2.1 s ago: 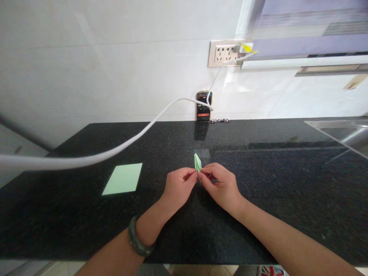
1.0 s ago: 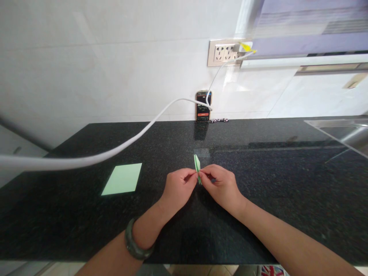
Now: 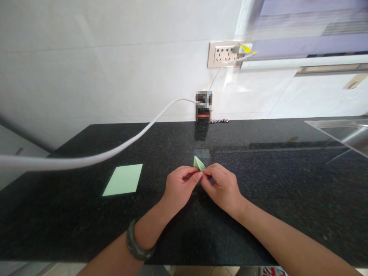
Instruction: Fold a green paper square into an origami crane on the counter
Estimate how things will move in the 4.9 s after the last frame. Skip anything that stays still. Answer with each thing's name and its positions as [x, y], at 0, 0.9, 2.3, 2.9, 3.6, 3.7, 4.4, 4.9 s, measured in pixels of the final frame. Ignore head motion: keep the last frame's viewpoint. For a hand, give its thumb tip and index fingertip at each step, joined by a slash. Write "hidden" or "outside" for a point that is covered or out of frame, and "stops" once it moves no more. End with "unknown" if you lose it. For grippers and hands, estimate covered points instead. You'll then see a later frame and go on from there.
right hand: [204, 176]/[202, 178] [203, 172]/[200, 172] [207, 173]/[204, 171] [206, 174]/[201, 170] stops

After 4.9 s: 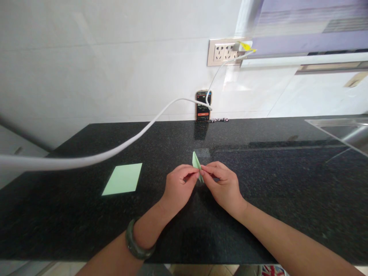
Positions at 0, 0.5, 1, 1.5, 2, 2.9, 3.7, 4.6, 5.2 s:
folded green origami paper: [197, 165] [198, 171] [199, 170] [196, 174] [196, 174] [190, 168] [196, 172] [194, 171] [192, 168]
left hand: [198, 174]/[202, 172] [200, 173]/[203, 170] [201, 173]/[204, 176] [200, 173]/[201, 176] [199, 173]/[197, 179] [193, 168]/[190, 176] [198, 172]/[197, 181] [196, 169]/[194, 178] [194, 168]/[191, 178]
right hand: [204, 173]/[198, 169] [203, 170]/[201, 171] [204, 169]/[201, 170] [201, 173]/[200, 174] [198, 179]/[203, 185] [197, 186]/[203, 189] [194, 184]/[195, 188] [197, 188]/[206, 191] [197, 181]/[200, 189]

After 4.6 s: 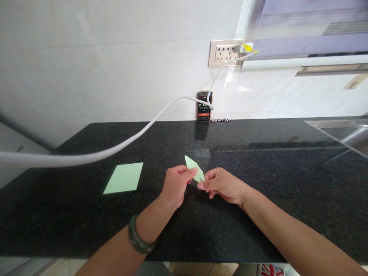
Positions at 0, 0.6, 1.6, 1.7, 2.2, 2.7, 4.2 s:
folded green origami paper: [195, 169] [193, 167] [206, 179] [206, 179] [206, 179] [207, 186] [202, 171]
left hand: [197, 168]/[195, 177] [194, 166]/[192, 177] [208, 183]/[204, 190] [207, 182]/[204, 188] [208, 183]/[205, 189] [210, 186]/[204, 193] [204, 175]/[207, 178]
right hand: [198, 187]/[206, 190] [197, 180]/[201, 188] [200, 181]/[207, 181] [200, 179]/[207, 181] [202, 179]/[208, 182] [204, 168]/[210, 179] [205, 172]/[204, 169]

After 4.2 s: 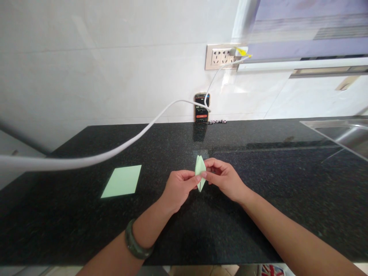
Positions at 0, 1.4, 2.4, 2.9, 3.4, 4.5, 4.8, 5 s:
folded green origami paper: [200, 172] [200, 174] [199, 170] [200, 174] [200, 166] [199, 175] [201, 180] [201, 183]
left hand: [202, 177]/[205, 180] [196, 174]/[203, 174] [202, 176]/[204, 172] [201, 176]/[201, 181] [197, 170]/[200, 175] [199, 175]/[197, 172] [199, 177]/[196, 175] [199, 179]/[196, 177]
right hand: [203, 174]/[202, 171] [208, 182]/[196, 176] [203, 175]/[204, 176] [203, 177]/[204, 180] [204, 172]/[202, 171] [202, 175]/[202, 174] [203, 176]/[202, 174] [204, 177]/[204, 176]

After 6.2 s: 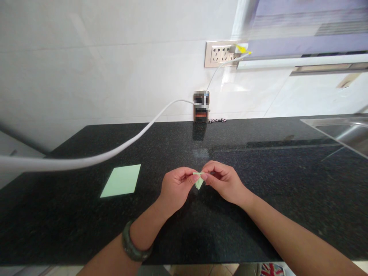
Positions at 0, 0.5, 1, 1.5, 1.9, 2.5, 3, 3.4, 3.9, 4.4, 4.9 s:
folded green origami paper: [199, 179] [200, 175] [202, 174] [199, 173] [196, 174] [198, 174] [200, 171] [199, 172] [199, 171] [200, 176] [201, 179]
right hand: [204, 176]/[203, 179] [205, 171]/[208, 179] [203, 173]/[204, 176] [203, 172]/[206, 179] [202, 178]/[201, 175] [201, 175]/[199, 175] [204, 175]/[204, 178] [205, 177]/[203, 178] [204, 176]/[198, 168] [205, 174]/[200, 173] [202, 173]/[201, 176]

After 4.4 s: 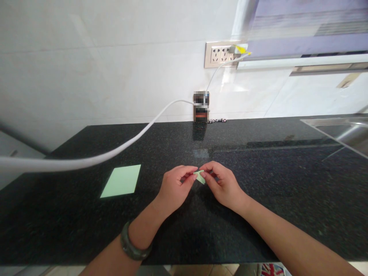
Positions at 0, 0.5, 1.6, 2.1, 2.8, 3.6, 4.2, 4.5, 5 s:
folded green origami paper: [200, 176] [201, 179] [198, 183] [199, 184] [199, 178] [197, 177] [195, 177] [200, 170] [199, 173]
right hand: [204, 175]/[199, 174] [202, 174]/[201, 177] [203, 178]/[199, 173] [203, 182]/[199, 177] [202, 176]/[198, 178] [200, 172]/[202, 174] [201, 179]/[194, 176] [202, 172]/[200, 175] [201, 175]/[203, 167]

